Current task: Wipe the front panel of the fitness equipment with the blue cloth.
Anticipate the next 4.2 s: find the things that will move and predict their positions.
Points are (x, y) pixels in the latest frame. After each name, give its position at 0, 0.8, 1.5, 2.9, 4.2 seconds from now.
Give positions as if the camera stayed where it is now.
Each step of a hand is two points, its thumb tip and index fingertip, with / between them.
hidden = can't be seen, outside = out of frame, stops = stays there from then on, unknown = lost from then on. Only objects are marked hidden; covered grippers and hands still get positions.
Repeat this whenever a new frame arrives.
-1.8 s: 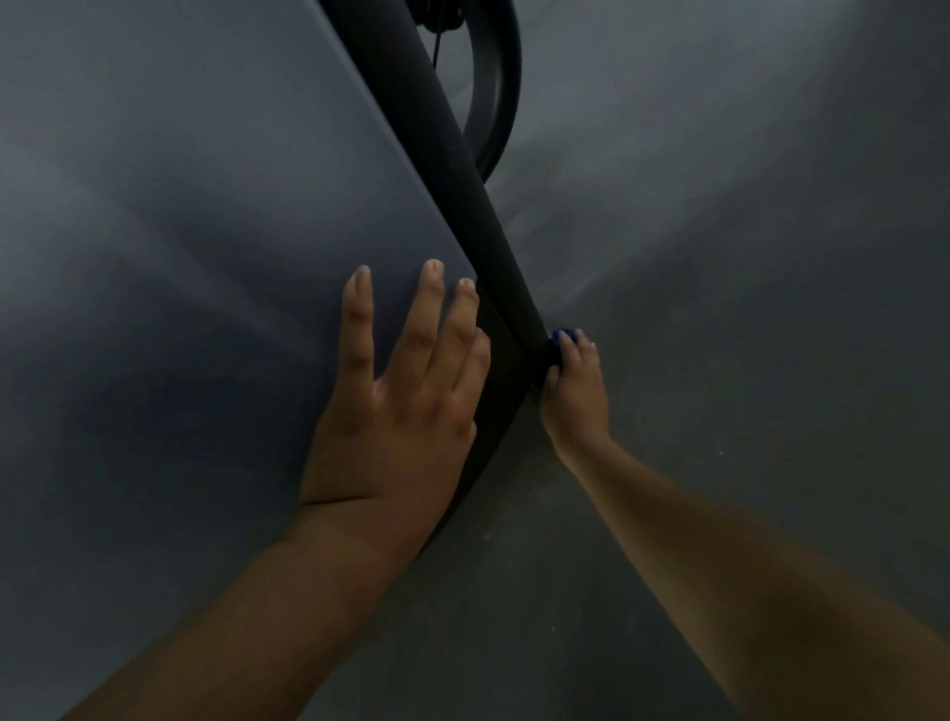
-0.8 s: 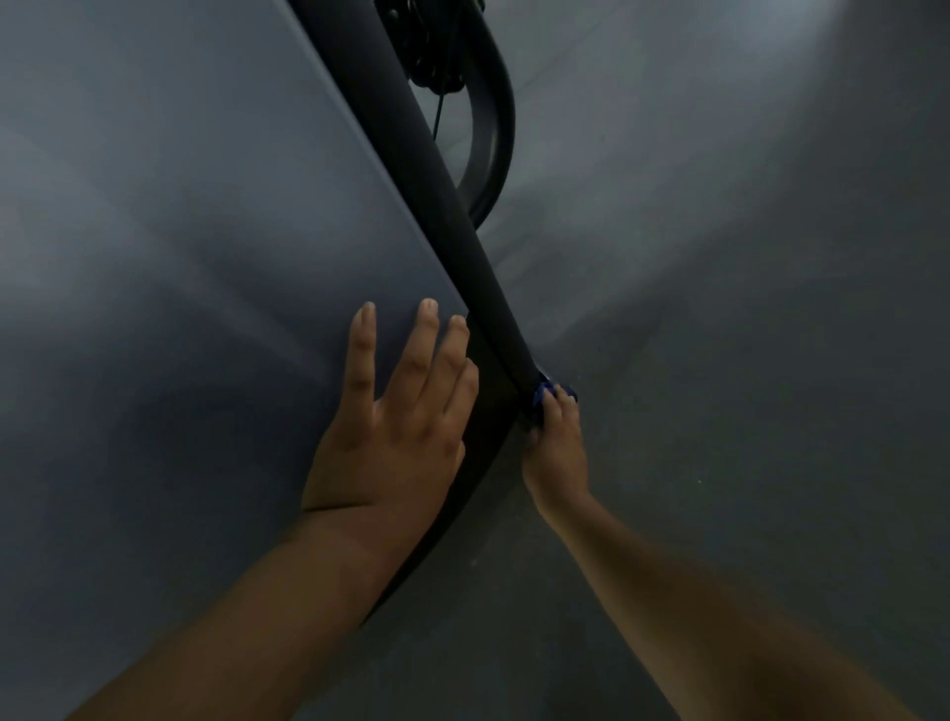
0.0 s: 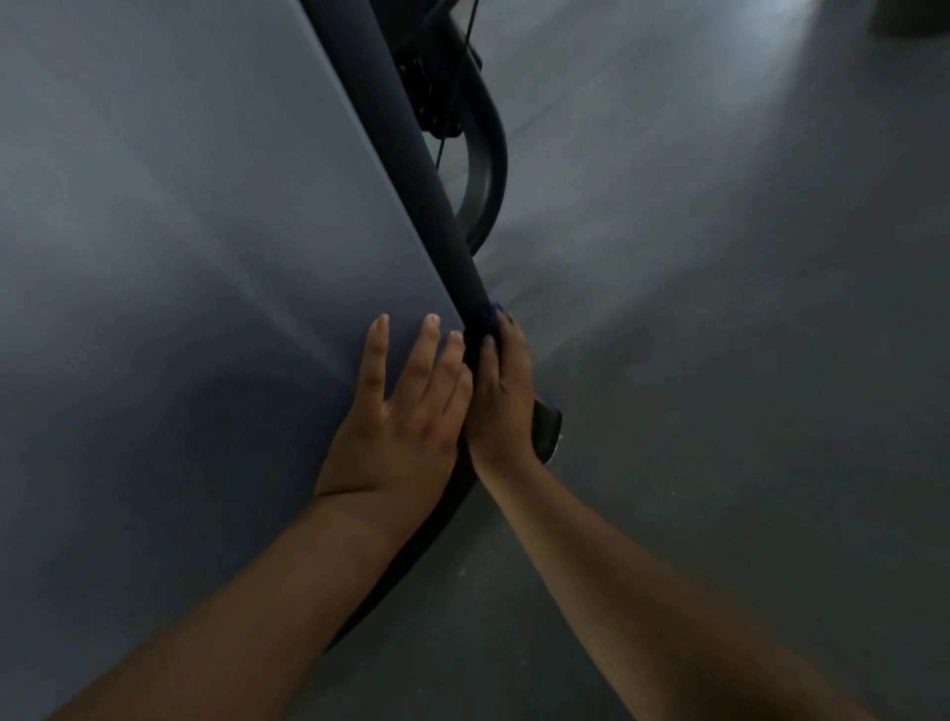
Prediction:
blue cloth: (493, 317) (512, 332) (523, 369) (443, 168) (400, 104)
left hand: (457, 417)/(465, 339) (452, 369)/(467, 273) (459, 370)/(475, 283) (411, 256)/(406, 146) outside
right hand: (491, 349)/(491, 320) (508, 344)/(499, 325) (531, 377)/(519, 359) (451, 202)/(445, 167) (390, 138)/(399, 84)

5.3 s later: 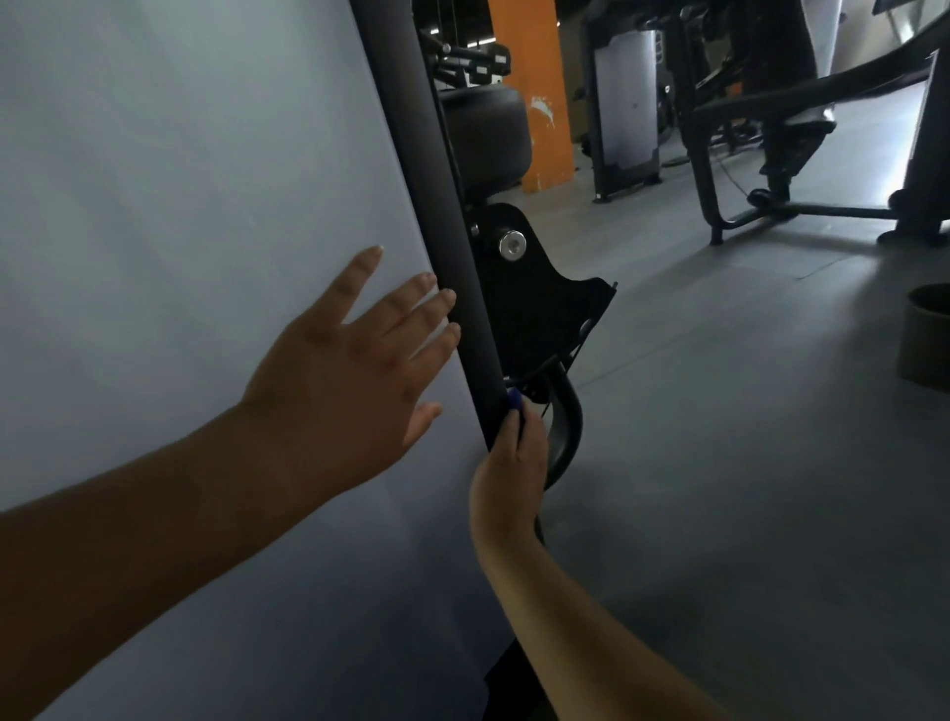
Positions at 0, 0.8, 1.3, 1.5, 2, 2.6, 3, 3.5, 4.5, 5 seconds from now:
blue cloth: (514, 398) (492, 349) (486, 318) (476, 314) (515, 423) (510, 482) (515, 526) (528, 543) (521, 539) (542, 610)
left hand: (449, 398)/(463, 299) (455, 421)/(459, 321) (439, 421)/(446, 328) (438, 417)/(444, 327) (469, 462)/(474, 385) (466, 460)/(476, 382) (469, 470)/(482, 390) (470, 471)/(481, 391) (471, 476)/(485, 398) (491, 554)/(513, 483)
right hand: (514, 410)/(508, 387) (489, 376)/(497, 337) (489, 347)/(489, 311) (479, 347)/(485, 305) (511, 446)/(510, 415) (501, 507)/(516, 469) (505, 546)/(523, 509) (519, 557)/(536, 528) (510, 572)/(528, 537) (536, 622)/(548, 596)

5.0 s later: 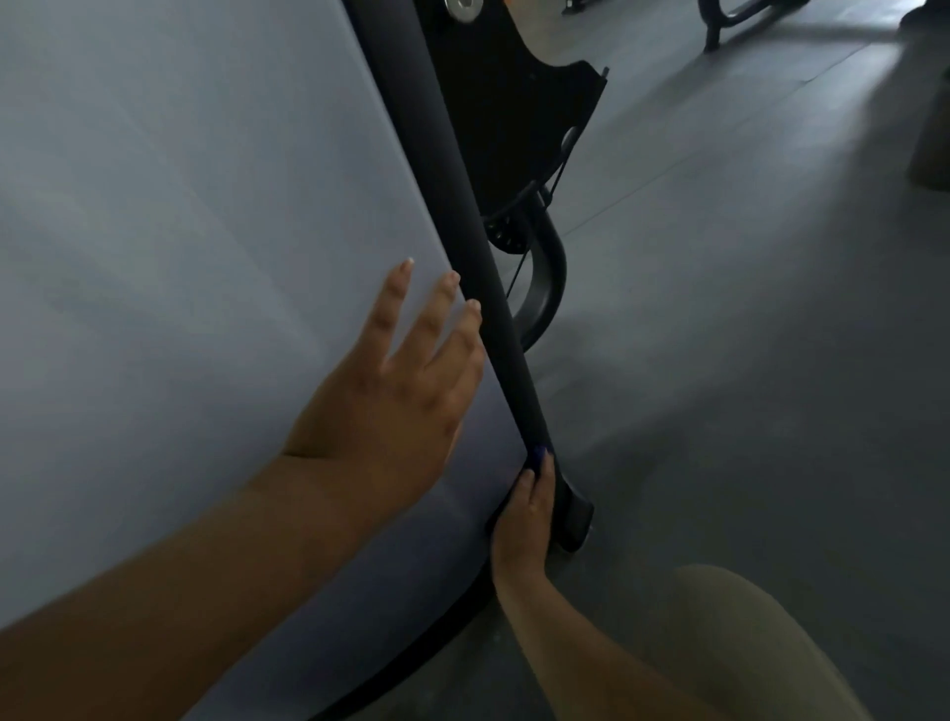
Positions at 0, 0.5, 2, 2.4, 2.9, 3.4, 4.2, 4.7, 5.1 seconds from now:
blue cloth: (537, 458) (551, 470) outside outside outside hidden hidden hidden hidden
left hand: (474, 403)/(494, 314) (493, 446)/(515, 365) (254, 114)/outside unknown
right hand: (531, 470)/(542, 444) (541, 477)/(547, 460) (349, 66)/outside (323, 63)/outside outside unknown

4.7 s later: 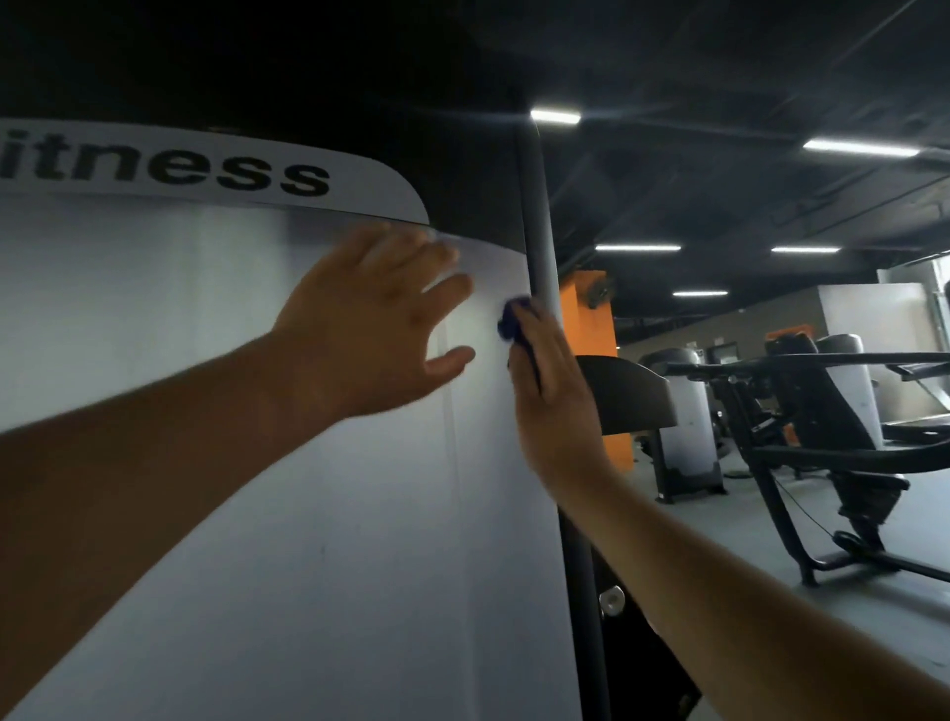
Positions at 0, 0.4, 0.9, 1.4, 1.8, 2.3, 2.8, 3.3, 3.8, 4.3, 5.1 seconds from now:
blue cloth: (514, 318) (518, 310) (504, 192) (511, 90) (540, 194) (573, 313) (564, 336) (556, 357) (579, 363) (610, 384) (608, 350)
left hand: (467, 348)/(452, 273) (478, 340)/(467, 258) (472, 236)/(477, 181) (497, 58)/(498, 9) (525, 89)/(520, 47) (570, 237)/(562, 201) (580, 337)/(558, 286) (608, 337)/(565, 308) (639, 371)/(577, 360) (642, 368)/(578, 355) (607, 388)/(564, 341)
right hand: (519, 348)/(521, 305) (524, 331)/(526, 293) (518, 211)/(515, 178) (510, 108)/(510, 88) (530, 159)/(534, 147) (577, 322)/(564, 316) (572, 345)/(553, 355) (575, 354)/(552, 359) (594, 358)/(578, 372) (604, 364)/(605, 388) (620, 348)/(608, 355)

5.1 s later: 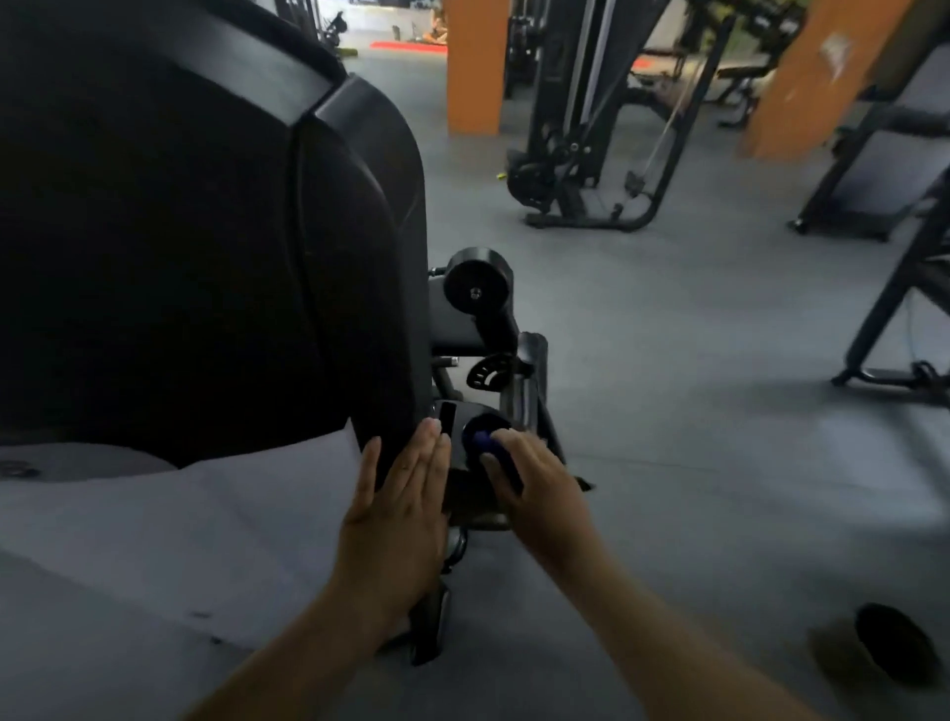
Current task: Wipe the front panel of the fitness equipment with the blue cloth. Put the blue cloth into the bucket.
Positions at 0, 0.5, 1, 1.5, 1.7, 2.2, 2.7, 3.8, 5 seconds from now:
blue cloth: (484, 442) (493, 462) (497, 476) (533, 465) (662, 431) outside outside outside outside
left hand: (434, 507)/(429, 434) (424, 506)/(438, 436) (431, 507)/(440, 434) (506, 503)/(498, 435) (641, 446)/(638, 390) outside outside outside outside
right hand: (486, 458)/(490, 438) (485, 483)/(488, 458) (490, 509)/(502, 465) (521, 490)/(532, 437) (629, 467)/(649, 402) outside outside outside outside

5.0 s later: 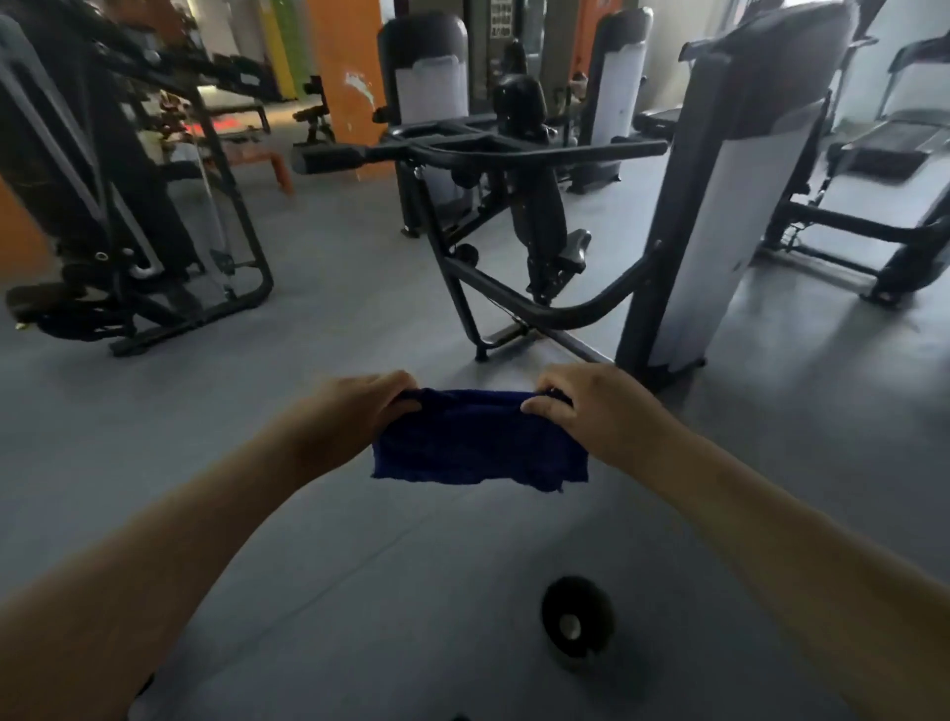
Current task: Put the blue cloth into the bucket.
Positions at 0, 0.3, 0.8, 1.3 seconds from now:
blue cloth: (478, 437) (532, 444) (567, 544) (537, 590)
left hand: (417, 397)/(416, 404) (490, 426)/(489, 431) (524, 530)/(531, 531) (511, 597)/(512, 595)
right hand: (522, 399)/(539, 407) (583, 436)/(592, 437) (587, 549)/(587, 548) (564, 610)/(561, 605)

